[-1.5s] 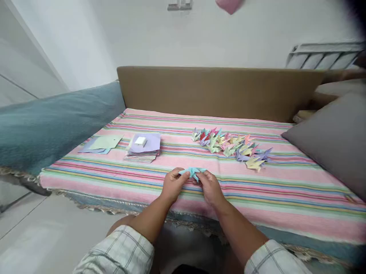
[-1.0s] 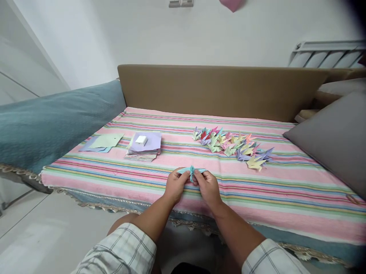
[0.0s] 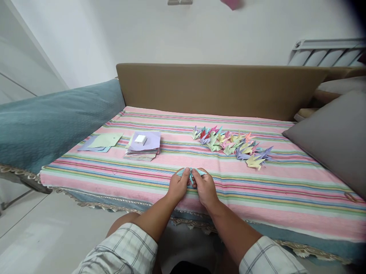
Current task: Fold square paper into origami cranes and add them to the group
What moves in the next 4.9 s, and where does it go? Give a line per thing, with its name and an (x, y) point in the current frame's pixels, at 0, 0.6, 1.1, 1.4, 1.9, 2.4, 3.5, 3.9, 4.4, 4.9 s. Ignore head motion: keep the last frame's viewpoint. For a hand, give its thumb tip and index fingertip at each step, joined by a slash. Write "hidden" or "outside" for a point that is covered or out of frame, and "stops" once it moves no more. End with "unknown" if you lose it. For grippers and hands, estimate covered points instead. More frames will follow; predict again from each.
light blue origami crane: (191, 174) (191, 172) (191, 172) (191, 171) (192, 170) (191, 163) (193, 166) (195, 166) (211, 148) (223, 136)
left hand: (190, 168)/(190, 181) (187, 166)/(189, 180) (186, 165)/(188, 178) (185, 165)/(186, 172) (183, 164)/(183, 171) (186, 166)/(185, 170) (191, 170)/(188, 172) (193, 171)/(189, 173) (191, 170)/(189, 173) (193, 171)/(192, 174)
right hand: (193, 170)/(194, 177) (194, 166)/(194, 175) (196, 165)/(197, 174) (198, 164)/(199, 172) (205, 161)/(201, 168) (194, 167)/(194, 165) (200, 168)/(201, 170) (202, 169)/(202, 170) (217, 151)/(216, 152) (228, 138)/(228, 140)

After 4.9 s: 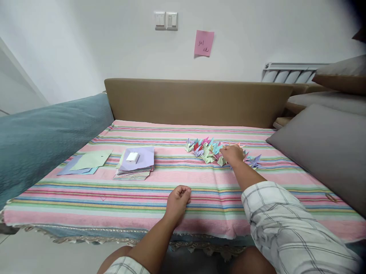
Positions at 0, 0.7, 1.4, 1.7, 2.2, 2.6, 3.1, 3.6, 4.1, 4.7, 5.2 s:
lavender square paper sheet: (137, 158) (137, 158) (137, 158) (137, 158) (141, 156) (140, 155) (143, 158) (143, 154) (142, 150) (138, 141) (193, 184)
small white paperweight block: (133, 158) (133, 158) (133, 158) (133, 158) (134, 158) (133, 157) hidden hidden hidden hidden (145, 157)
left hand: (192, 189)/(190, 192) (192, 191)/(191, 194) (139, 174)/(139, 167) (135, 170)/(136, 167) (136, 165)/(137, 165) (136, 161)/(134, 165) (138, 167)/(142, 157) unknown
right hand: (222, 150)/(222, 151) (227, 150)/(224, 148) (205, 181)/(204, 181) (205, 181)/(203, 181) (204, 181)/(202, 181) (203, 180)/(202, 181) (202, 180)/(201, 181) (202, 180)/(200, 181) (202, 180)/(200, 182) (203, 180)/(201, 181) (205, 191)/(203, 172)

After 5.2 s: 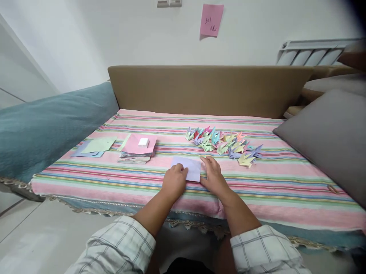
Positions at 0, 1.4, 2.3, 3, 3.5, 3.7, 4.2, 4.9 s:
lavender square paper sheet: (188, 168) (185, 176) (184, 169) stops
left hand: (182, 176)/(187, 171) (166, 179)/(169, 178) (168, 175)/(164, 179) (175, 178)/(180, 173) (197, 206)/(199, 186) (198, 206)/(200, 185) (197, 206)/(199, 186) (186, 206)/(188, 185)
right hand: (200, 176)/(199, 159) (204, 180)/(197, 177) (200, 174)/(205, 179) (200, 175)/(204, 175) (199, 174)/(202, 171) (198, 174)/(200, 168) (211, 175)/(205, 169) (201, 182)/(194, 178)

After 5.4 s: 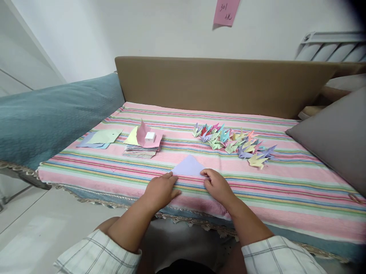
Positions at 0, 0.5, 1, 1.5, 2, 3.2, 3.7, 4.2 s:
lavender square paper sheet: (189, 168) (191, 166) (192, 167) (190, 177) (192, 171) (193, 176) (192, 171) (192, 169)
left hand: (179, 192)/(178, 179) (176, 172)/(175, 165) (171, 172)/(175, 172) (170, 173)/(175, 172) (195, 198)/(200, 190) (176, 178)/(183, 177) (180, 176)/(180, 174) (181, 172)/(179, 163)
right hand: (208, 180)/(200, 175) (207, 179)/(200, 175) (211, 170)/(209, 164) (203, 177)/(204, 180) (209, 175)/(206, 172) (205, 194)/(202, 176) (209, 177)/(205, 175) (208, 174)/(212, 179)

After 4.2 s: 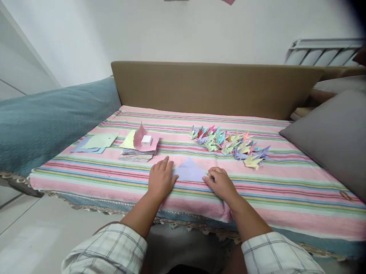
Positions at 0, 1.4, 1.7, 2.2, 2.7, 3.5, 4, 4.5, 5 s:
left hand: (178, 175)/(176, 166) (174, 183)/(174, 173) (172, 179)/(174, 176) (178, 178)/(181, 178) (191, 194)/(195, 181) (185, 183)/(189, 178) (183, 186)/(186, 184) (190, 193)/(190, 177) (179, 187)/(175, 177)
right hand: (204, 177)/(209, 181) (207, 181)/(206, 175) (208, 182)/(207, 178) (213, 183)/(205, 182) (205, 181)/(203, 181) (201, 186)/(198, 181) (199, 199)/(197, 179) (200, 191)/(196, 178) (206, 187)/(204, 178)

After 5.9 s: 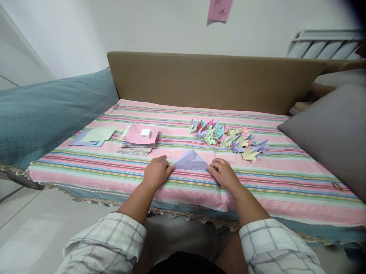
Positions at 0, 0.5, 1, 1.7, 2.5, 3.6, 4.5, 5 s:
lavender square paper sheet: (190, 162) (190, 162) (189, 161) (189, 162) (190, 162) (190, 170) stops
left hand: (174, 166)/(170, 169) (175, 167)/(179, 159) (199, 196)/(200, 176) (196, 195)/(198, 176) (173, 173)/(173, 165) (169, 170)/(173, 171) (177, 173)/(180, 173) (174, 174)/(180, 174)
right hand: (208, 167)/(208, 169) (208, 167)/(212, 168) (207, 168)/(205, 163) (211, 172)/(204, 163) (211, 169)/(210, 164) (208, 171)/(204, 173) (204, 174)/(203, 178) (201, 180)/(197, 170)

